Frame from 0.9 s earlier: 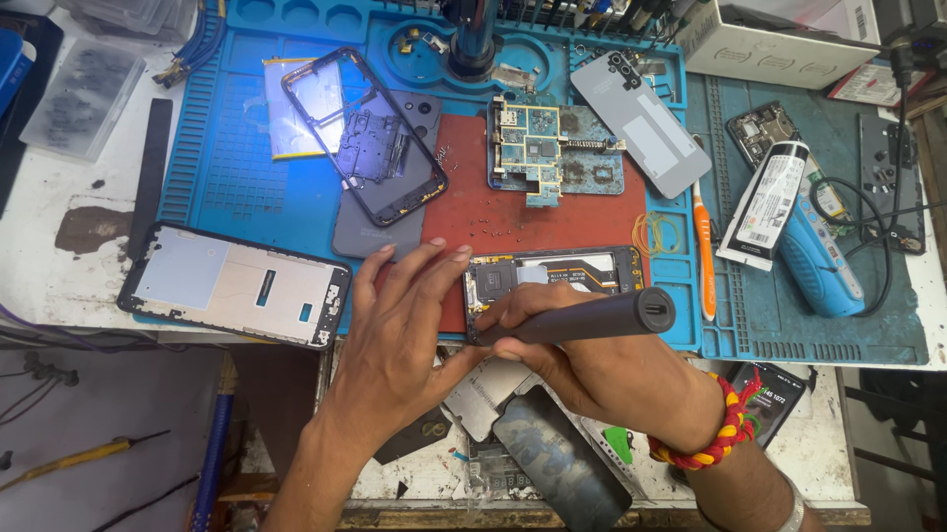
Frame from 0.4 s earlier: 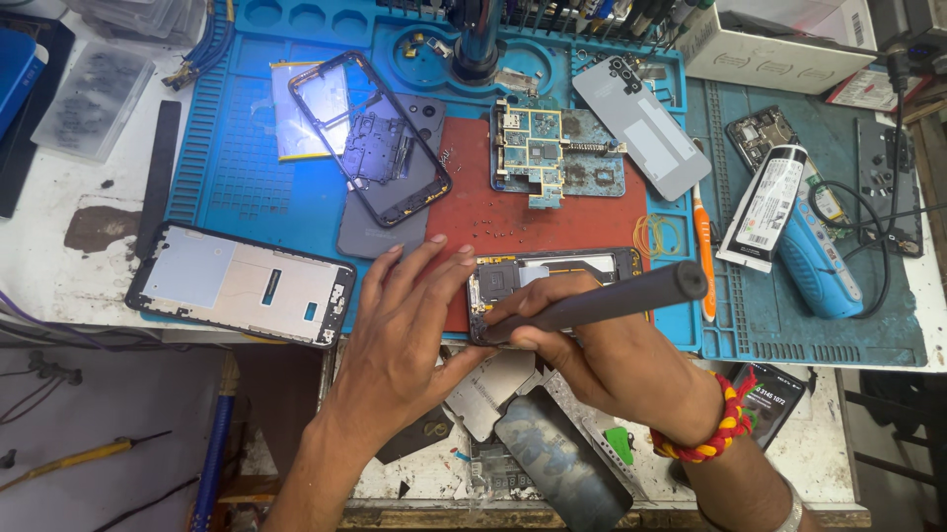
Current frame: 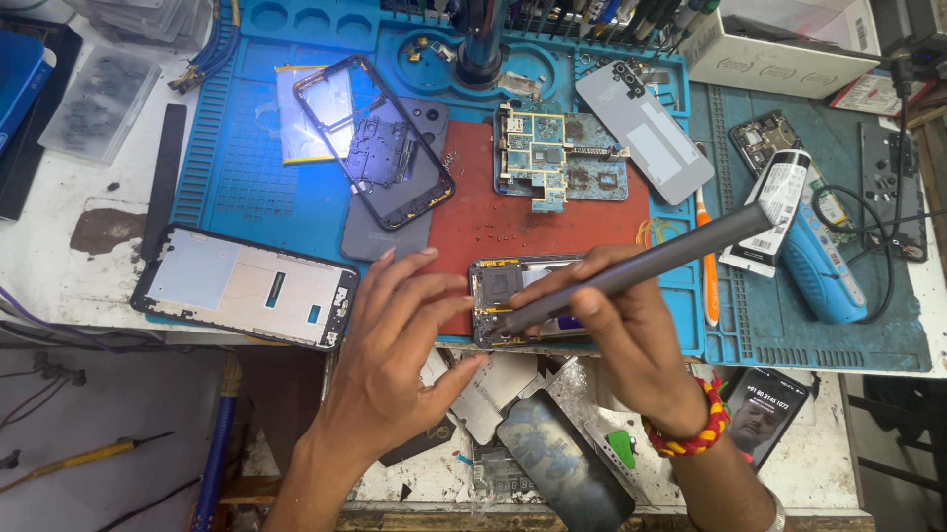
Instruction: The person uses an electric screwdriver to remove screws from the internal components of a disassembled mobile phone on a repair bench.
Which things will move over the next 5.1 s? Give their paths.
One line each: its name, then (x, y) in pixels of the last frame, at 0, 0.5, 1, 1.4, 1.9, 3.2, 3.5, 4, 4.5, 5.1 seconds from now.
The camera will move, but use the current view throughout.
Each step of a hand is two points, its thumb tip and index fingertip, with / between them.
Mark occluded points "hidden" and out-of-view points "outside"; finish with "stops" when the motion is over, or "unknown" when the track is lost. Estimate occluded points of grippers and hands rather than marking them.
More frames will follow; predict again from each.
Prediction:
grey pen-style electric screwdriver: (629, 272) (688, 225) (699, 221) (708, 219) (696, 235) (762, 222) (788, 234) (795, 251) (784, 249) (782, 257)
left hand: (480, 364)/(465, 300) (481, 351)/(470, 341) (472, 259)/(466, 249) (494, 226)/(493, 209) (510, 280)/(505, 263) (506, 275)/(500, 268) (496, 277)/(508, 265) (482, 269)/(497, 257) stops
right hand: (584, 295)/(577, 273) (669, 224)/(650, 214) (660, 226)/(643, 216) (643, 229)/(633, 219) (626, 245)/(625, 226) (693, 221)/(679, 205) (736, 233)/(717, 220) (729, 245)/(713, 232) stops

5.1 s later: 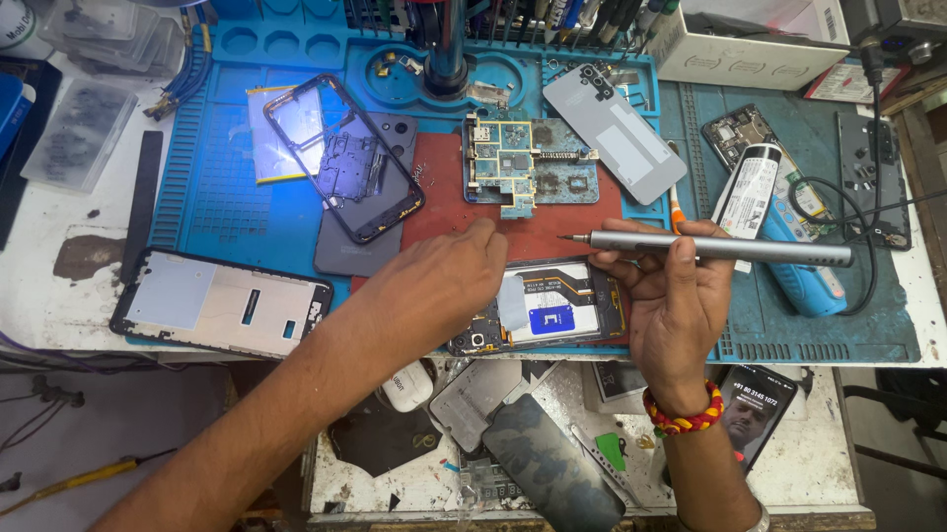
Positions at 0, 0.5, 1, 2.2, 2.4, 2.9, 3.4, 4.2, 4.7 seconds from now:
grey pen-style electric screwdriver: (710, 247) (716, 250) (805, 237) (666, 229) stops
left hand: (459, 280)/(477, 266) (476, 243)/(467, 235) (456, 236)/(463, 221) (489, 383)/(469, 315) (502, 378)/(485, 326) (503, 362)/(486, 324) (478, 371)/(452, 274) (481, 373)/(434, 275) (461, 374)/(431, 267)
right hand: (690, 242)/(677, 227) (690, 248)/(680, 230) (779, 232)/(757, 227) (667, 255)/(692, 231) (638, 270)/(657, 245) (603, 300)/(615, 273) (549, 361)/(543, 294) (563, 354)/(543, 308) (552, 359)/(542, 307)

